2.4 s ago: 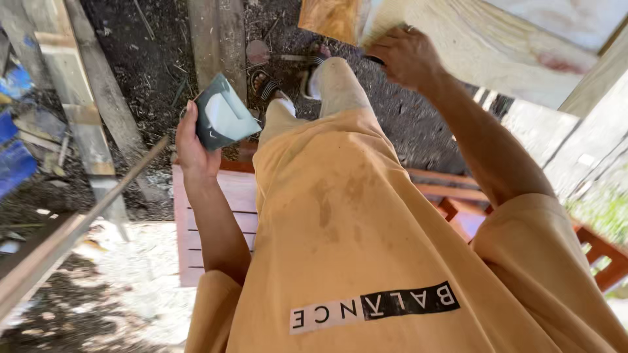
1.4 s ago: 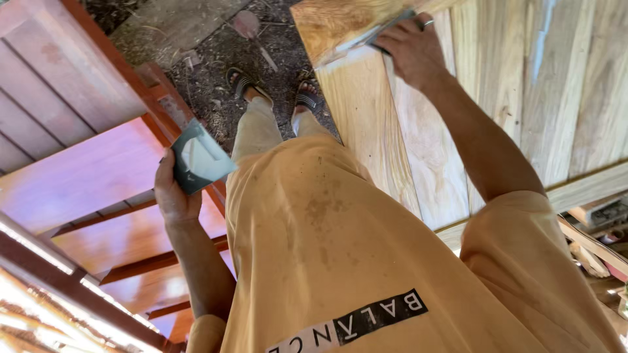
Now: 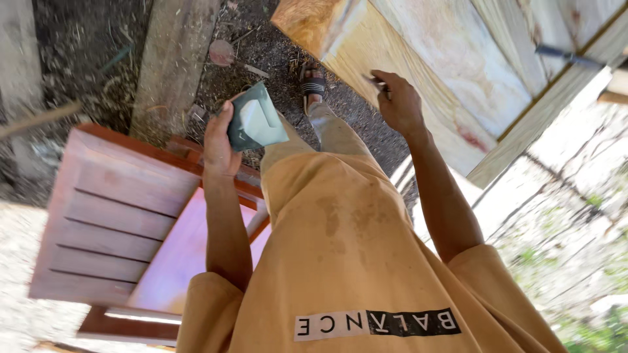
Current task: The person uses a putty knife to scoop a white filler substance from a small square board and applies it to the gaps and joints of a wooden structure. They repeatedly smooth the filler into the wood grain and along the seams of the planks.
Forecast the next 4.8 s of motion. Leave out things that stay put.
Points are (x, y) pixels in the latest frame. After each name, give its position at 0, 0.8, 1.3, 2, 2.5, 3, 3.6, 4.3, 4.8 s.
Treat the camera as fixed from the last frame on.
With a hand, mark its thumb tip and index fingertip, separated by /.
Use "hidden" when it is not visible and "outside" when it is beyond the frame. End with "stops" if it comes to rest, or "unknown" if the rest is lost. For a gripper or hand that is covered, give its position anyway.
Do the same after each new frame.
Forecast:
square metal scraper with a blob of white filler: (255, 119) (413, 147) (393, 181) (393, 225) (445, 236) (459, 240) (466, 237) (484, 211) (443, 236)
metal putty scraper with a black grip: (378, 83) (484, 171) (472, 146) (461, 130) (476, 156) (470, 166) (487, 147) (504, 214) (480, 151)
left hand: (225, 105)/(244, 97) (410, 132)/(410, 126) (383, 173)/(383, 167) (381, 224)/(384, 214) (430, 243)/(435, 234) (444, 247)/(450, 236) (452, 240)/(460, 231) (476, 216)/(474, 204) (427, 245)/(433, 250)
right hand: (383, 95)/(374, 76) (492, 174)/(480, 168) (463, 160)/(469, 141) (469, 140)/(467, 133) (482, 165)/(471, 161) (480, 168)/(468, 164) (496, 158)/(481, 153) (511, 218)/(499, 223) (489, 157)/(476, 152)

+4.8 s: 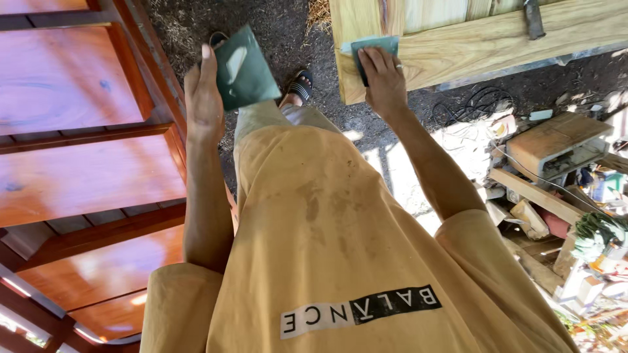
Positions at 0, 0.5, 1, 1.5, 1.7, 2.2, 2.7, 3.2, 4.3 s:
square metal scraper with a blob of white filler: (243, 71) (246, 103) (255, 106) (259, 108) (269, 98) outside outside outside outside
metal putty scraper with a black grip: (374, 55) (392, 50) (399, 51) (366, 45) (347, 57) outside outside outside outside
left hand: (204, 49)/(210, 84) (210, 90)/(230, 97) (223, 88)/(244, 95) (228, 89)/(245, 98) (240, 74)/(254, 85) outside outside outside outside
right hand: (377, 79)/(369, 49) (391, 83)/(383, 48) (398, 77)/(393, 48) (366, 59)/(368, 46) (349, 73)/(352, 54) (468, 7)/outside outside outside outside

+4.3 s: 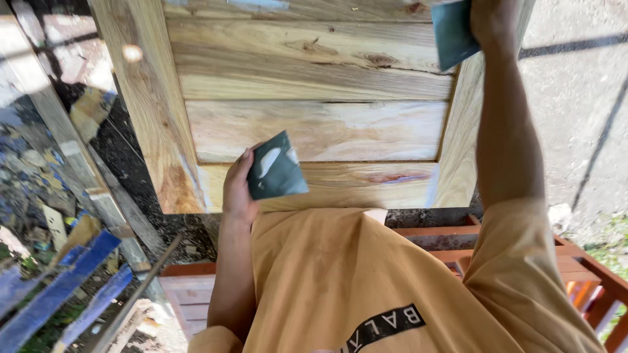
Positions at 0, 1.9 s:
square metal scraper with a blob of white filler: (276, 169) (227, 133)
metal putty scraper with a black grip: (454, 33) (427, 46)
left hand: (246, 154)/(263, 147) (194, 113)/(218, 115)
right hand: outside/(469, 2) (424, 57)/(435, 36)

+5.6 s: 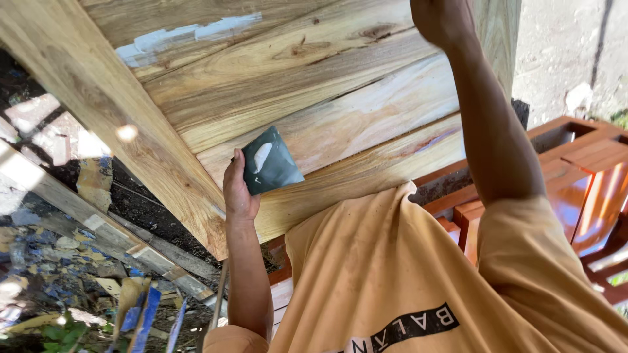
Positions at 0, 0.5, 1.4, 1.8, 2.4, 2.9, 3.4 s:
square metal scraper with a blob of white filler: (269, 162) (326, 187) (180, 180) (208, 195) (229, 192) (236, 191) (240, 191)
metal putty scraper with a black grip: hidden (348, 156) (394, 40) (392, 41) (392, 51) (380, 49) (360, 59)
left hand: (233, 153)/(254, 147) (308, 156)/(315, 166) (131, 206)/(146, 174) (169, 203)/(184, 182) (188, 198)/(206, 180) (198, 199)/(214, 182) (201, 198)/(221, 181)
right hand: (421, 3)/outside (353, 175)/(329, 167) (407, 49)/(393, 43) (412, 47)/(392, 35) (393, 67)/(381, 46) (380, 75)/(370, 46) (361, 79)/(350, 53)

